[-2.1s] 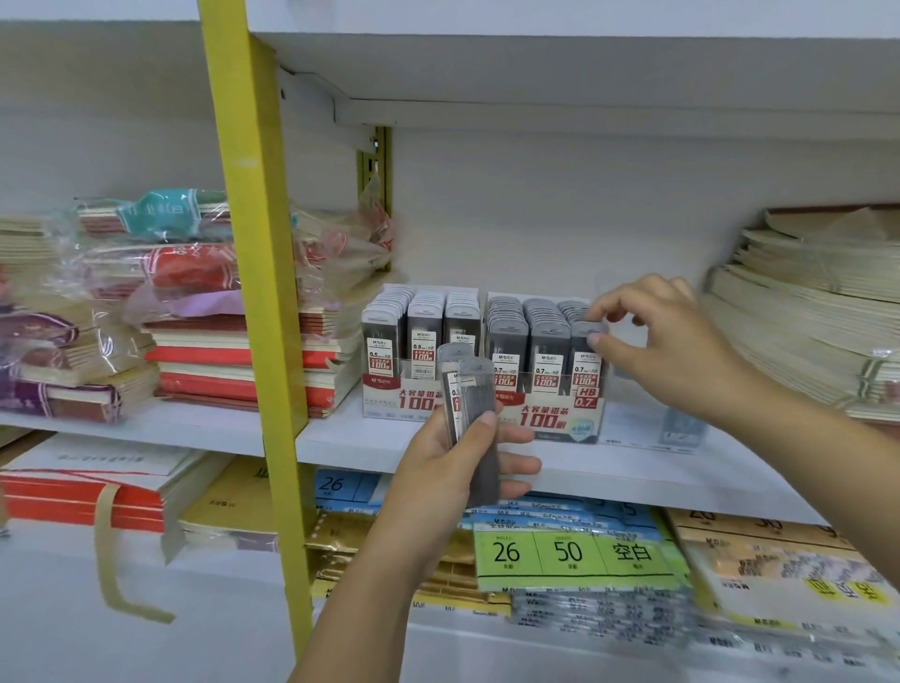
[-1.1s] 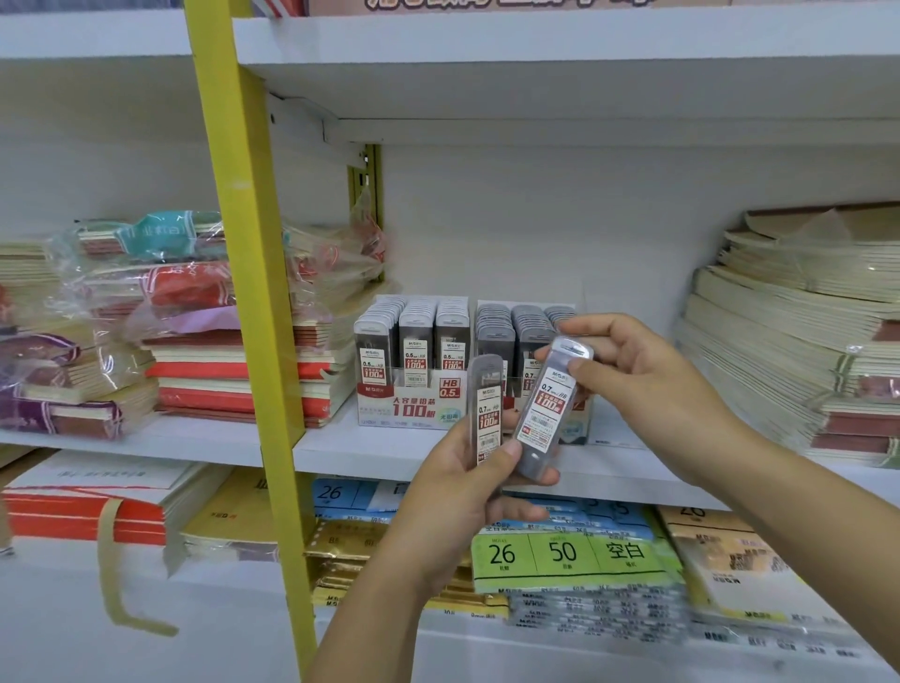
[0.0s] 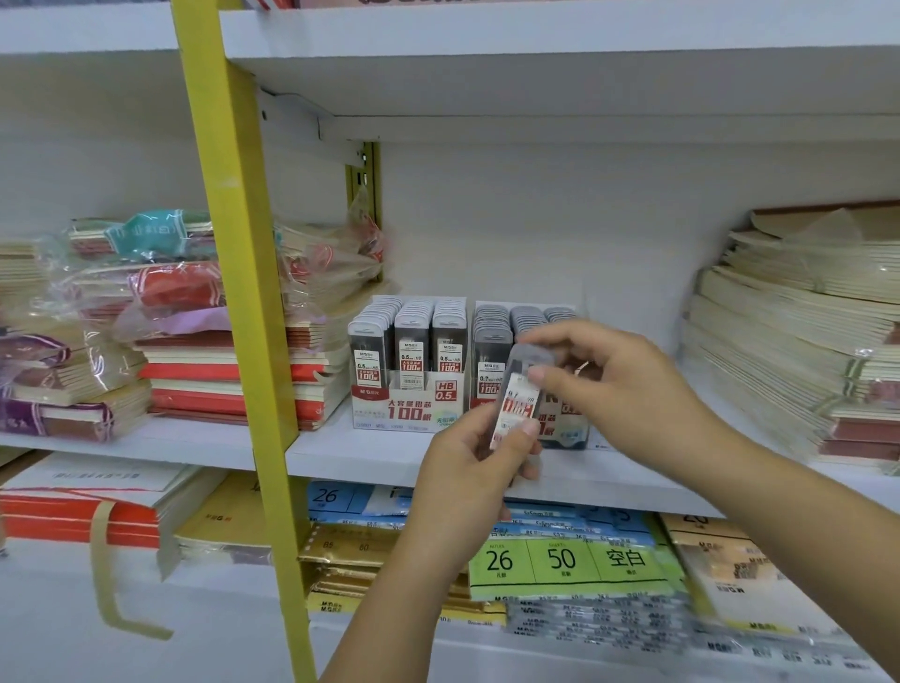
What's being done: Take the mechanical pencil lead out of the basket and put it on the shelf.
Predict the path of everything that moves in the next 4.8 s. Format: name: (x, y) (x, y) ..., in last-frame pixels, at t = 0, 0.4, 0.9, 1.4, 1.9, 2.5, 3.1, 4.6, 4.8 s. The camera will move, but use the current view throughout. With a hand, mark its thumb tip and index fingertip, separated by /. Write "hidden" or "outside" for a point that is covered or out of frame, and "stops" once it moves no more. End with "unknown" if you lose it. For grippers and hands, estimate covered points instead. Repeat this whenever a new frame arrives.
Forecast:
dark pencil lead case, 0.7: (517, 404) (590, 333) (575, 382) stops
clear-capped pencil lead case, 0.5: hidden hidden hidden hidden hidden hidden outside (435, 610) (438, 559)
dark pencil lead case, 0.7: hidden hidden hidden hidden hidden outside outside (397, 553) (383, 511)
left hand: (530, 416)/(543, 416) (498, 420)/(483, 360) (499, 439)/(485, 368) outside outside outside outside (454, 653)/(442, 603) (462, 590)/(439, 551)
right hand: (528, 366)/(511, 338) (604, 298)/(606, 275) (605, 354)/(591, 319) outside outside outside outside (452, 572)/(459, 515) (455, 513)/(461, 448)

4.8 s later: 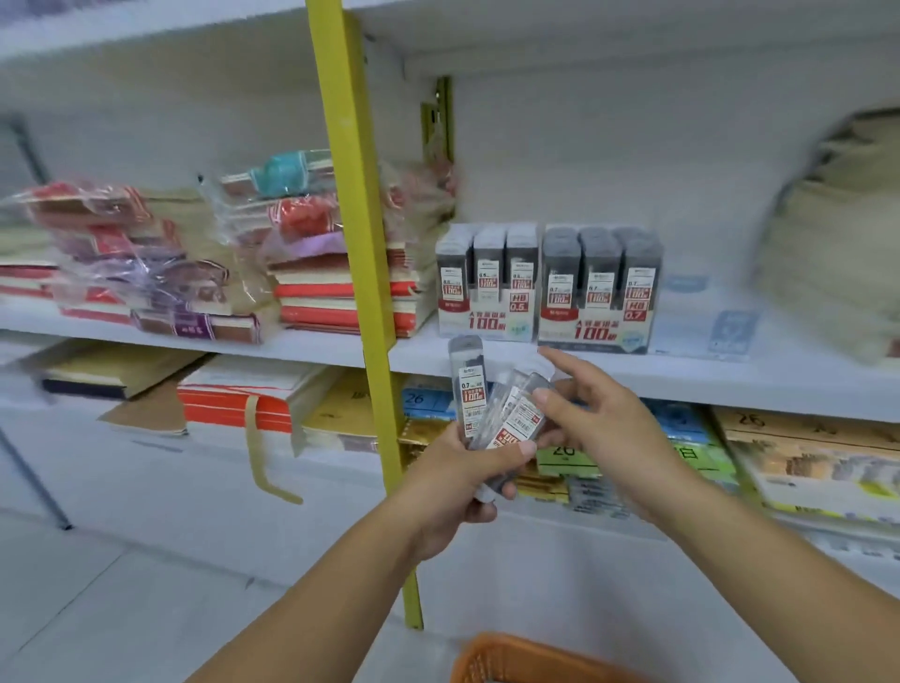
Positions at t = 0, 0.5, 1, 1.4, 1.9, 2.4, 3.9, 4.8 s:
clear-capped pencil lead case, 0.5: (516, 427) (540, 390) (529, 397) (506, 300) (480, 250) (481, 275) hidden hidden
clear-capped pencil lead case, 0.5: hidden (510, 364) (494, 350) (437, 322) (429, 323) (429, 321) (470, 286) (489, 281)
clear-capped pencil lead case, 0.5: hidden (479, 355) (456, 349) (380, 320) (361, 314) (361, 310) (393, 330) (404, 332)
dark pencil lead case, 0.7: (471, 391) (453, 363) (427, 354) (373, 336) (362, 335) (359, 333) (387, 330) (402, 331)
left hand: (536, 447)/(516, 425) (516, 398)/(514, 378) (486, 375)/(488, 364) (422, 335)/(424, 326) (412, 336)/(415, 325) (411, 336)/(418, 323) (426, 339)/(437, 324) (433, 340)/(446, 325)
right hand: (530, 391)/(535, 344) (574, 357)/(577, 344) (546, 404)/(553, 378) (497, 316)/(494, 231) (478, 231)/(473, 197) (477, 238)/(467, 215) (472, 229)/(465, 213) (483, 236)/(474, 222)

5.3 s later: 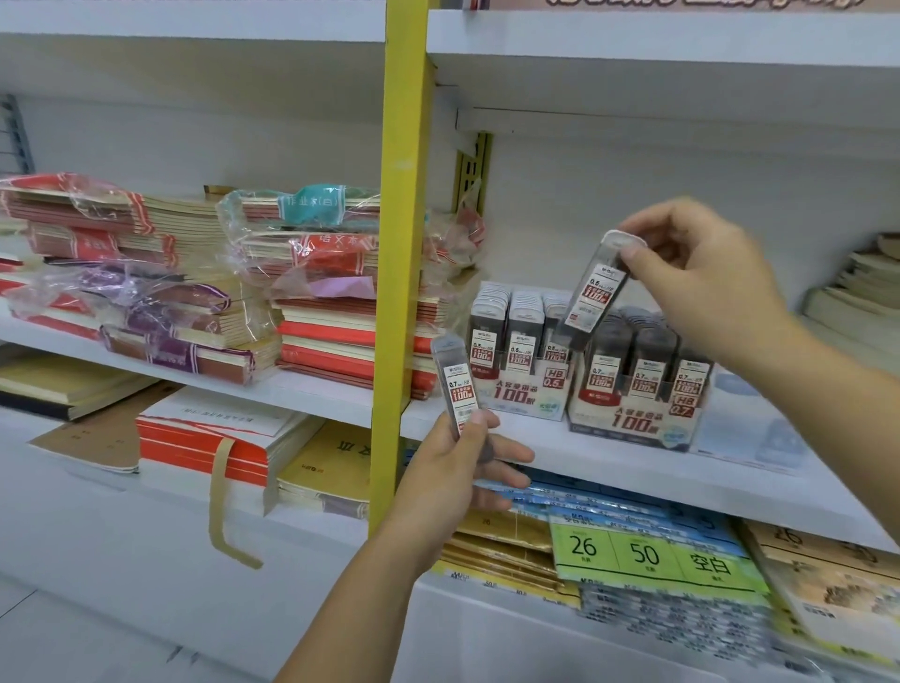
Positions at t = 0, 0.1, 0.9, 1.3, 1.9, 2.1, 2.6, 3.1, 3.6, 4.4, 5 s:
clear-capped pencil lead case, 0.5: (593, 294) (585, 302) (552, 353) stops
dark pencil lead case, 0.7: (461, 396) (468, 397) (562, 394) (658, 312) (620, 341) (602, 371) stops
clear-capped pencil lead case, 0.5: hidden hidden hidden hidden hidden hidden hidden outside outside (620, 633) (695, 540)
left hand: (480, 407)/(497, 417) (480, 409)/(501, 422) (573, 420)/(576, 400) (583, 412)/(561, 348) (582, 428)/(569, 366) (581, 428)/(572, 365) outside/(455, 652) outside outside outside/(609, 646) (670, 591)/(678, 571)
right hand: (616, 242)/(618, 235) (601, 257)/(597, 252) (587, 318)/(559, 302) (682, 283)/(674, 245) (632, 306)/(630, 279) (606, 350)/(599, 318) (564, 670)/(547, 644) outside outside (631, 630)/(628, 567) (716, 520)/(728, 482)

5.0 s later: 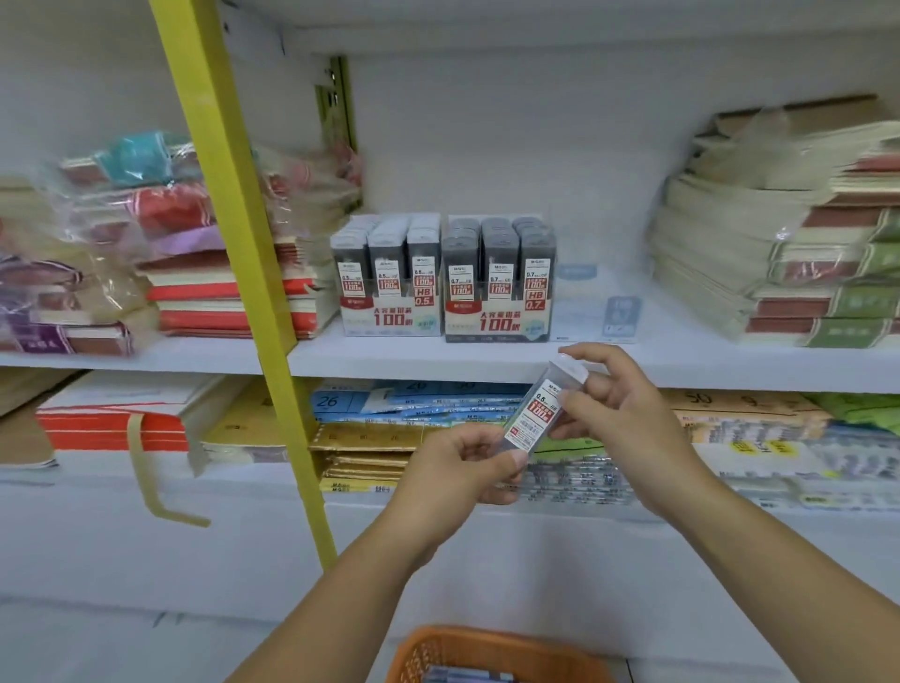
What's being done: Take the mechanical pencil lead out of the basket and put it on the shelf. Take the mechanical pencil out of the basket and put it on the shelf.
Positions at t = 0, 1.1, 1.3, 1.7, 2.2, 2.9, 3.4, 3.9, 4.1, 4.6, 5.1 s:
clear-capped pencil lead case, 0.5: (541, 410) (422, 273) stops
gray mechanical pencil: hidden hidden hidden hidden hidden outside outside (553, 585) (578, 529) (706, 254) (581, 188)
blue mechanical pencil: hidden hidden hidden hidden hidden hidden outside (519, 649) (525, 582) (530, 326) (505, 243)
purple mechanical pencil: hidden hidden hidden hidden hidden hidden hidden (492, 557) (514, 515) (494, 302) (477, 201)
bunch of pastel mechanical pencils: hidden hidden hidden hidden outside outside outside (493, 582) (519, 538) (504, 318) (483, 224)
left hand: (523, 453)/(529, 436) (398, 333)/(374, 276) (395, 369)/(390, 330) outside/(454, 652) outside outside outside (515, 617)/(512, 601) (540, 581)/(534, 559) (520, 355)/(522, 359) (509, 244)/(506, 262)
right hand: (554, 389)/(559, 356) (415, 221)/(410, 213) (463, 259)/(441, 242) outside/(541, 677) outside outside outside (567, 601)/(557, 592) (570, 524)/(554, 522) (682, 275)/(701, 267) (577, 198)/(570, 180)

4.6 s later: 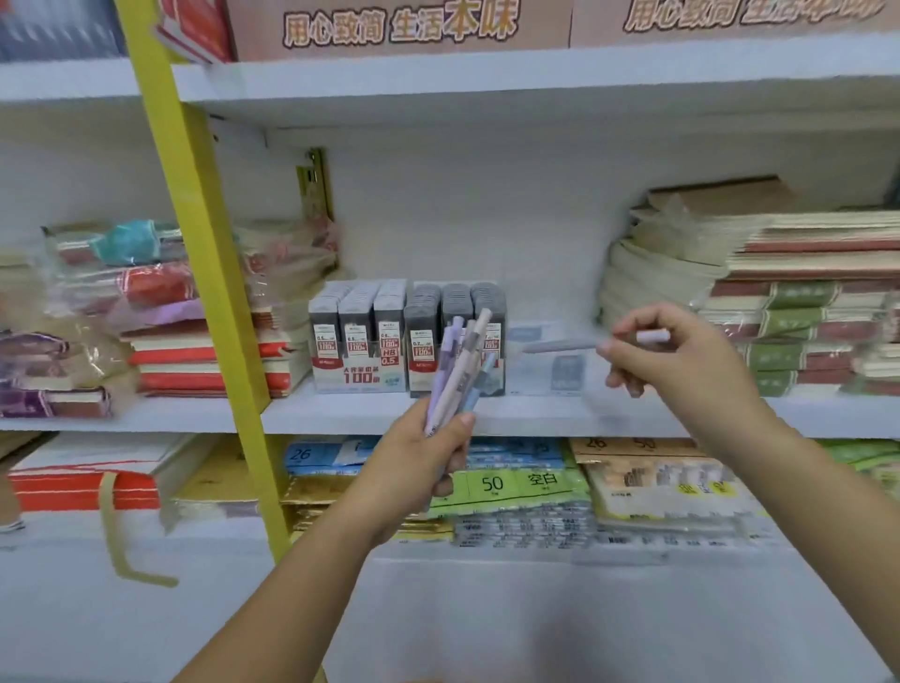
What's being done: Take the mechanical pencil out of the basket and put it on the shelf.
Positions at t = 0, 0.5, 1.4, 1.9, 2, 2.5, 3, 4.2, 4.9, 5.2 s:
gray mechanical pencil: (593, 342) (517, 266) (519, 268) (521, 282) stops
blue mechanical pencil: (478, 387) (460, 282) (472, 292) (480, 301) (491, 306) (537, 316) (534, 263) hidden (534, 266) (534, 266)
pale pink mechanical pencil: hidden hidden hidden hidden hidden (497, 313) (479, 286) (498, 292) (543, 276) (540, 281)
purple mechanical pencil: (446, 366) (430, 277) (436, 289) (442, 292) (446, 290) (464, 317) (463, 293) (473, 293) (465, 304) (462, 307)
bunch of pastel mechanical pencils: (454, 380) (436, 297) (441, 311) (446, 314) (449, 314) (454, 329) (448, 308) (459, 313) (456, 317) (453, 321)
left hand: (469, 414)/(472, 417) (457, 315)/(459, 328) (460, 334)/(464, 339) (466, 337)/(466, 339) (475, 340)/(474, 345) (487, 345)/(496, 365) (474, 322)/(479, 330) (494, 323)/(497, 333) (489, 327)/(502, 353) (486, 334)/(490, 347)
right hand: (601, 344)/(615, 338) (524, 266)/(517, 251) (518, 264)/(522, 240) (515, 261)/(506, 246) (507, 256)/(499, 261) (527, 295)/(536, 270) (530, 255)/(534, 229) (490, 280)/(490, 259) (538, 265)/(542, 245) (537, 270)/(538, 250)

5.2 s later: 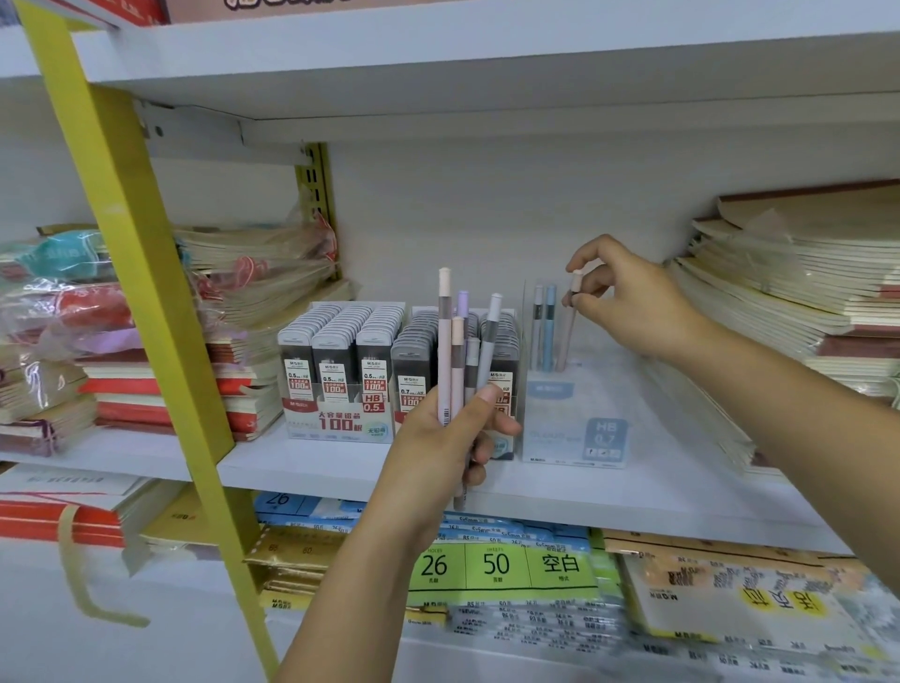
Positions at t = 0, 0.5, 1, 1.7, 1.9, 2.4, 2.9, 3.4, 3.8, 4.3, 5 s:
pale gray-blue mechanical pencil: (487, 349) (498, 349) (595, 272) (556, 309) (550, 318) (537, 331) hidden hidden hidden hidden hidden
gray mechanical pencil: (470, 383) (476, 383) (468, 381) (473, 386) (472, 386) (473, 386) (498, 396) (585, 297) (575, 323) (579, 333) (574, 333)
purple mechanical pencil: (463, 348) (470, 347) (459, 353) (465, 356) (464, 358) (465, 360) (479, 356) (464, 356) (468, 359) (470, 359) (580, 276)
left hand: (491, 386)/(498, 400) (498, 387)/(512, 410) (487, 388)/(498, 406) (487, 397)/(497, 404) (486, 397)/(496, 404) (486, 398)/(498, 397) (499, 391)/(514, 390) (482, 387)/(493, 389) (482, 392)/(497, 388) stops
right hand: (567, 298)/(570, 273) (537, 292)/(524, 278) (603, 224)/(599, 214) (556, 275)/(551, 264) (548, 287)/(542, 277) (539, 310)/(542, 289) (508, 318)/(504, 308) (599, 234)/(597, 223) (578, 272)/(573, 270) (586, 290)/(582, 288) (604, 227)/(610, 204)

